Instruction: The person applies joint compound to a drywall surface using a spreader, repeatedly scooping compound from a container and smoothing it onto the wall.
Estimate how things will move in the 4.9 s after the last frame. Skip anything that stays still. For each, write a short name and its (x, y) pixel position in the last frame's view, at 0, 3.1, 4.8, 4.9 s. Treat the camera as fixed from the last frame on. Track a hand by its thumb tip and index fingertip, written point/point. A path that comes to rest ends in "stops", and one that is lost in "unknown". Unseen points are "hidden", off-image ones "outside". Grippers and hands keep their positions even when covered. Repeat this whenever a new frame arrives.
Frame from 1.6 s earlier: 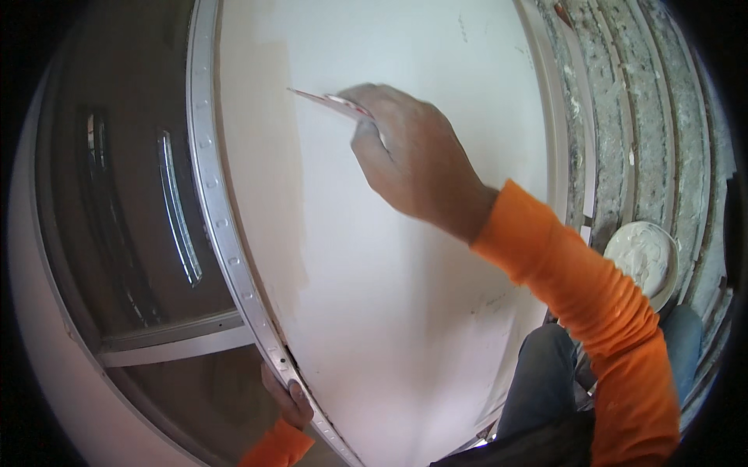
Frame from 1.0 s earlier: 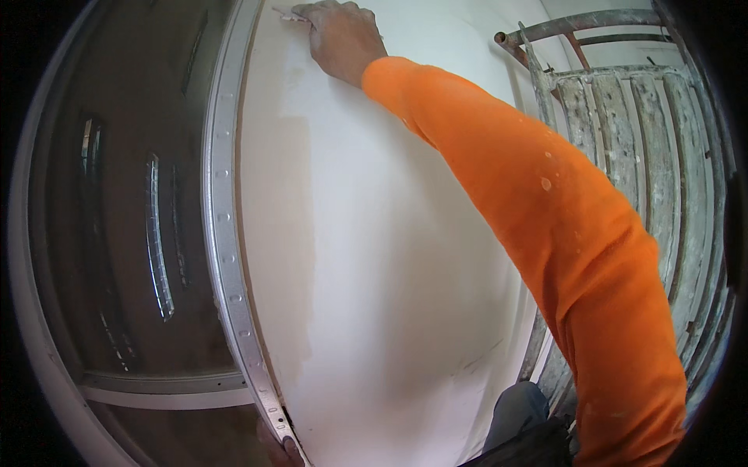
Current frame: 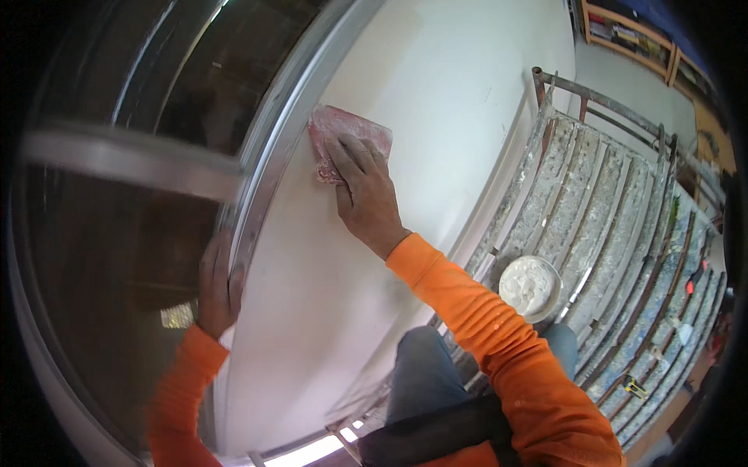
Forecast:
red plastic putty spreader: (347, 140) (520, 334) (299, 381) (296, 374)
left hand: (236, 272)/(225, 237) (203, 374)/(194, 360) unknown
right hand: (345, 180)/(331, 142) (532, 324)/(522, 315) (357, 411)/(339, 393) (355, 419)/(350, 394)

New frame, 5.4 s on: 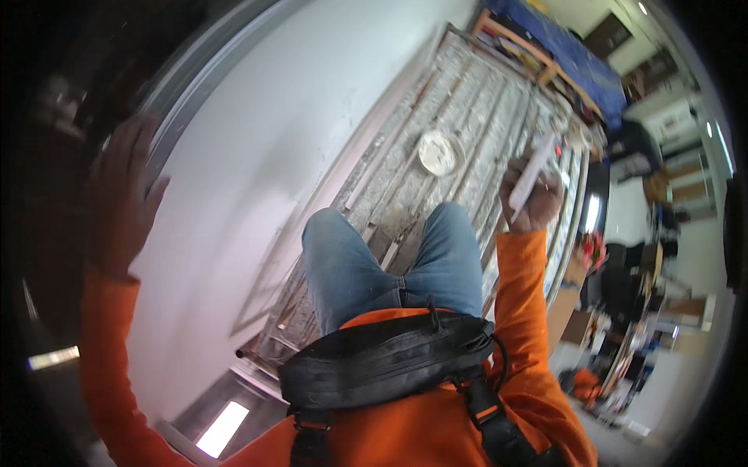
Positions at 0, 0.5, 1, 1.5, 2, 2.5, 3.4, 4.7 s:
red plastic putty spreader: (532, 177) (522, 161) (516, 168) (510, 175) (404, 77) (364, 4) (374, 9) outside
left hand: (149, 178)/(154, 120) (129, 216)/(75, 135) (433, 323)/(434, 234) (482, 308)/(530, 108) outside (278, 8)/outside (285, 7)/outside (245, 14)/outside
right hand: (546, 176)/(537, 156) (539, 158)/(526, 126) (498, 168)/(483, 142) (511, 179)/(502, 150) (422, 84)/(418, 73) (346, 18)/outside (366, 21)/(371, 5) outside

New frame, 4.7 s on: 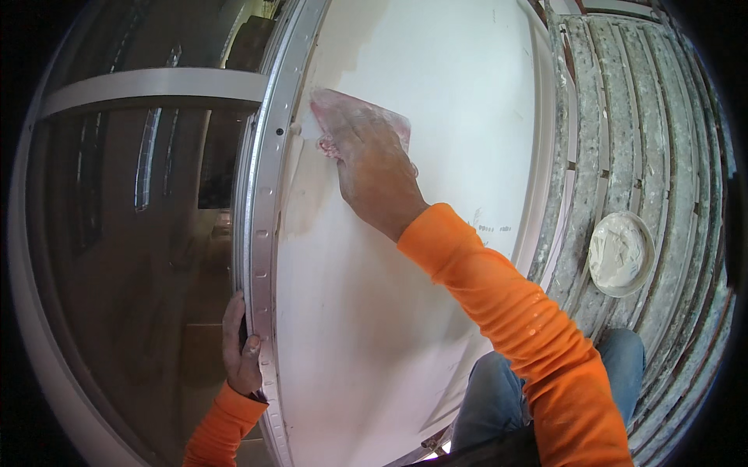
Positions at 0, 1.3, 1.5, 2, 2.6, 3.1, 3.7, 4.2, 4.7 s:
red plastic putty spreader: (358, 124) (344, 191) (343, 284) (353, 126) (375, 86) (357, 261) (349, 232) (362, 98) (358, 41)
right hand: (344, 152)/(327, 109) (317, 216)/(298, 185) (326, 314)/(303, 280) (330, 164)/(319, 121) (361, 107)/(339, 66) (350, 288)/(323, 256) (346, 249)/(318, 213) (358, 121)/(334, 97) (379, 61)/(349, 32)

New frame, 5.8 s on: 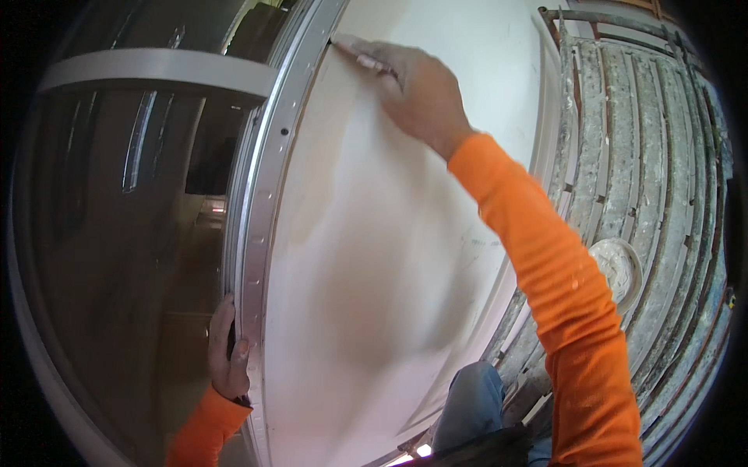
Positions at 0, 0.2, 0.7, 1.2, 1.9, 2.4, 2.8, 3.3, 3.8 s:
red plastic putty spreader: (365, 55) (341, 197) (357, 163) (340, 93) (351, 363) (293, 313) (318, 276) (330, 250) (321, 322)
left hand: (240, 341)/(231, 304) (239, 340)/(231, 298) (231, 337)/(233, 292) (240, 338)/(224, 298) (240, 337)/(232, 293) (226, 347)/(228, 318) (254, 397)/(243, 376) (257, 391)/(243, 363) (248, 393)/(233, 365)
right hand: (384, 73)/(356, 49) (326, 230)/(300, 189) (370, 197)/(343, 161) (360, 120)/(338, 103) (363, 360)/(348, 350) (278, 293)/(286, 294) (346, 274)/(333, 255) (356, 274)/(330, 237) (320, 348)/(290, 327)

